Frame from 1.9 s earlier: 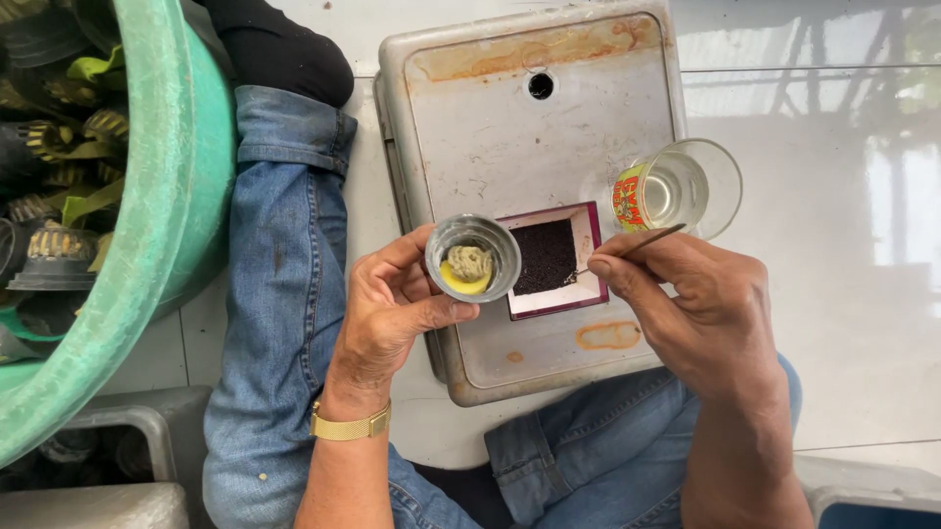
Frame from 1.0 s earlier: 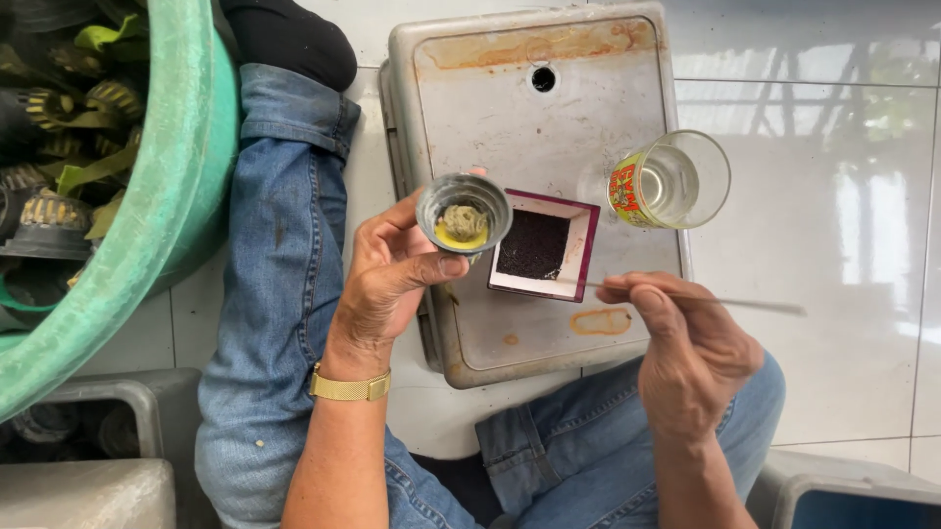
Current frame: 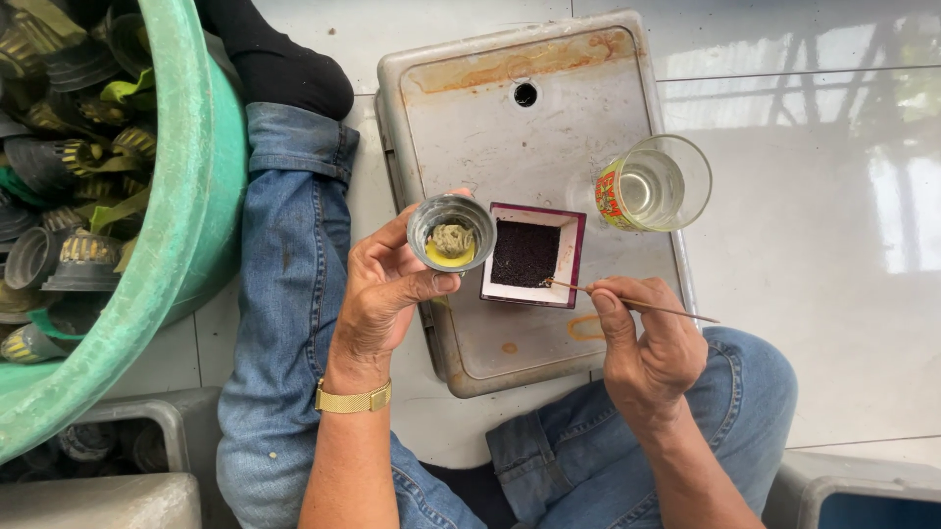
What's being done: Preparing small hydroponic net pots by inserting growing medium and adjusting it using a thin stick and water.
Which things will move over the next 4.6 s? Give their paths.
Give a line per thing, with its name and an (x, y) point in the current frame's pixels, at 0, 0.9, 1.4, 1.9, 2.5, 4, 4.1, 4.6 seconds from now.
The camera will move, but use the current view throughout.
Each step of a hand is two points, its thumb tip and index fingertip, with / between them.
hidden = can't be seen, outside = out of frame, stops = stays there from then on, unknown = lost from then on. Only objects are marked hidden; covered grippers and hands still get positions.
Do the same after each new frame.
thin wooden stick: (632, 301) (629, 304) (628, 301) (661, 288) (675, 275) (670, 286) (680, 284) (625, 315)
right hand: (596, 290)/(603, 282) (592, 293)/(600, 285) (590, 293)/(597, 283) (661, 288)/(646, 282) (698, 266)/(679, 271) (691, 283)/(672, 276) (682, 286)/(669, 274) (592, 298)/(597, 286)

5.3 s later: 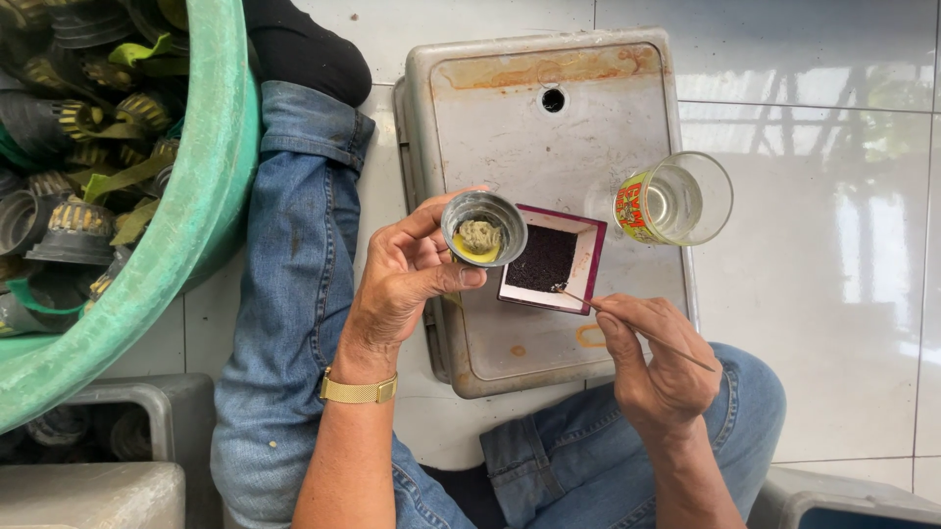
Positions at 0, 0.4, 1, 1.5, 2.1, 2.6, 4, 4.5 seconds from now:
thin wooden stick: (637, 329) (636, 328) (638, 327) (700, 302) (771, 348) (833, 507) outside outside
gray net pot with growing medium: (484, 229) (484, 229) (485, 230) (484, 232) (533, 429) outside outside outside
left hand: (483, 289)/(482, 200) (484, 288)/(483, 201) (484, 288)/(483, 201) (481, 289)/(484, 200) (537, 517)/(523, 373) outside outside outside
right hand: (603, 310)/(608, 297) (601, 310)/(606, 298) (602, 308)/(609, 294) (703, 304)/(689, 294) (806, 349)/(776, 344) (887, 523)/(839, 501) outside outside

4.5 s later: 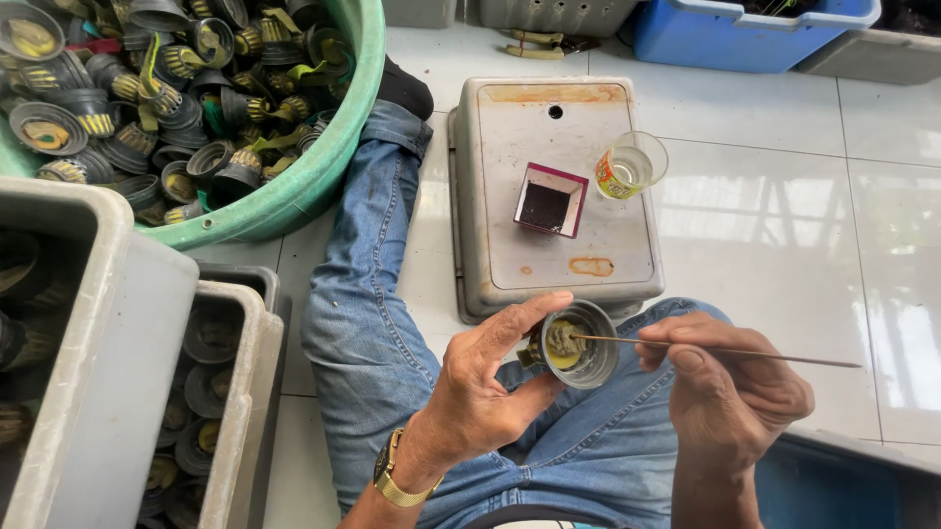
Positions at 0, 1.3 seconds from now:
thin wooden stick: (715, 350) (686, 379)
left hand: (564, 383)/(565, 297) (544, 369)/(567, 331)
right hand: (685, 346)/(681, 334) (643, 366)/(659, 350)

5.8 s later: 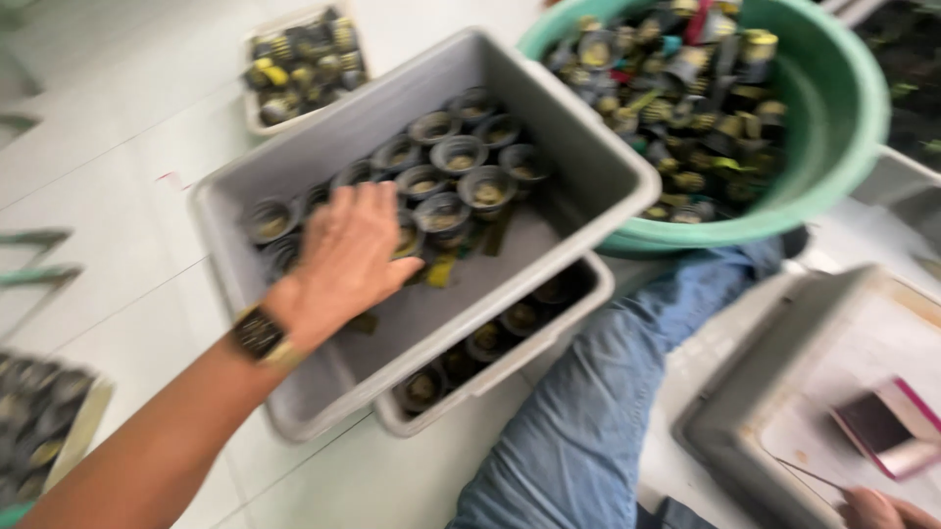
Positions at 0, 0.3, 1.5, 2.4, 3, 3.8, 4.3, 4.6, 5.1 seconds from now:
thin wooden stick: hidden (804, 510) (765, 526) outside outside outside outside outside outside
gray net pot with yellow-green wick: hidden hidden (786, 232) (882, 497) outside outside outside outside outside
left hand: (419, 263)/(386, 193) (596, 244)/(596, 219) (753, 228)/(757, 232) outside/(905, 459) (875, 520)/(915, 499) outside/(936, 528) outside/(925, 514) outside/(921, 506) outside/(912, 504)

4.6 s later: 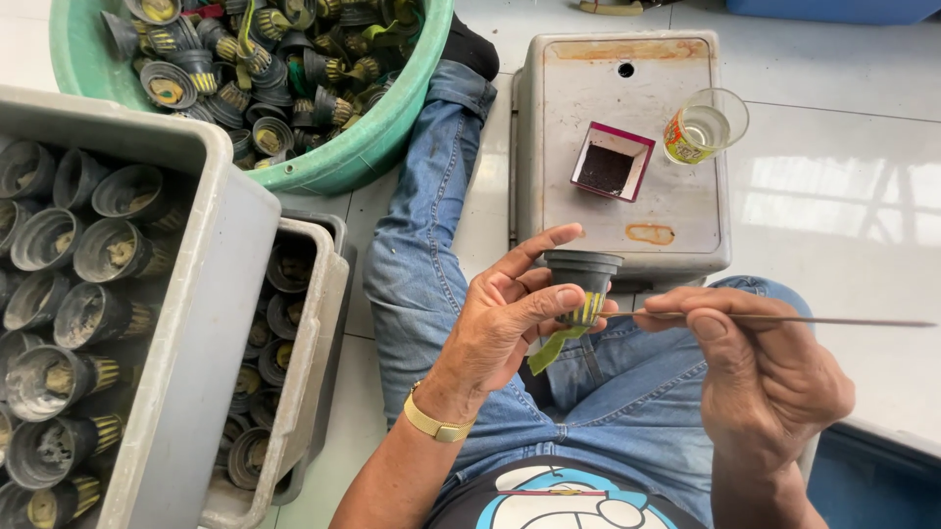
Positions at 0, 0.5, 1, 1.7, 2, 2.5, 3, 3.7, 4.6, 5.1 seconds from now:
thin wooden stick: (767, 319) (773, 317) (771, 290) (790, 294) (768, 292) (765, 309) (779, 299) (754, 290) (771, 316) (752, 297)
left hand: (570, 296)/(576, 230) (570, 291)/(571, 234) (559, 283)/(577, 229) (565, 282)/(582, 227) (566, 283)/(580, 231) (574, 294)/(572, 233) (579, 297)/(569, 238) (572, 294)/(577, 239) (584, 292)/(575, 236) (589, 297)/(577, 230)
right hand: (703, 305)/(692, 305) (713, 302)/(701, 292) (716, 284)/(700, 283) (714, 291)/(697, 286) (697, 294)/(680, 283) (686, 298)/(681, 284) (702, 294)/(683, 289) (681, 298)/(665, 290) (675, 300)/(669, 288) (671, 301)/(661, 292)

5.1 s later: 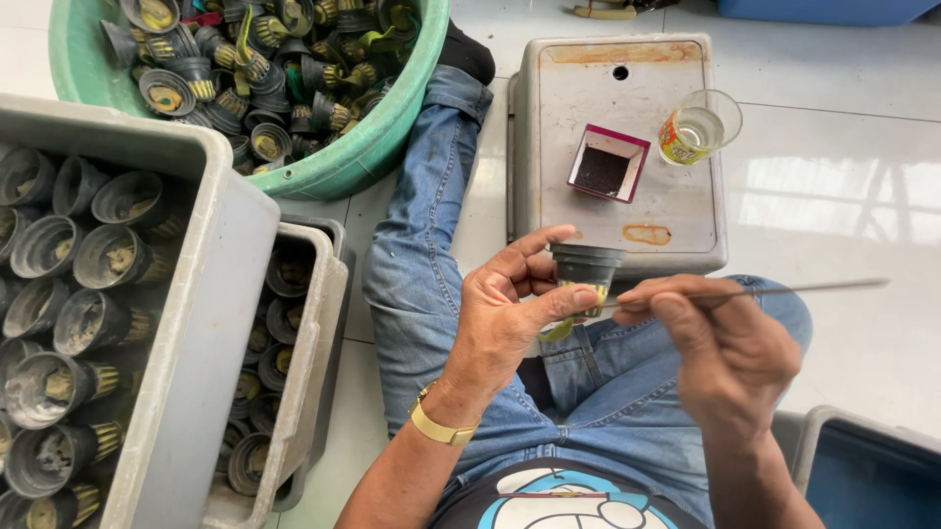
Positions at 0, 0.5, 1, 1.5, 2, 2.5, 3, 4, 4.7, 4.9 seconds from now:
thin wooden stick: (743, 292) (772, 301) (738, 304) (736, 321) (790, 369) (723, 371) (686, 364) (702, 373) (714, 367) (720, 368)
gray net pot with yellow-green wick: (585, 278) (580, 278) (577, 279) (575, 277) (574, 273) (584, 300) (584, 300) (588, 311) (589, 315) (591, 321)
left hand: (584, 295)/(571, 230) (566, 290)/(562, 237) (573, 290)/(560, 241) (581, 290)/(565, 245) (570, 309)/(555, 259) (566, 323)/(559, 260) (566, 322)/(566, 264) (570, 331)/(570, 273) (566, 348)/(579, 268) (566, 354)/(588, 272)
right hand: (664, 298)/(654, 289) (700, 293)/(684, 291) (659, 300)/(652, 289) (651, 305)/(650, 290) (707, 318)/(709, 305) (630, 325)/(643, 308) (610, 320)/(626, 304) (617, 326)/(633, 308) (624, 322)/(640, 307) (625, 322)/(643, 308)

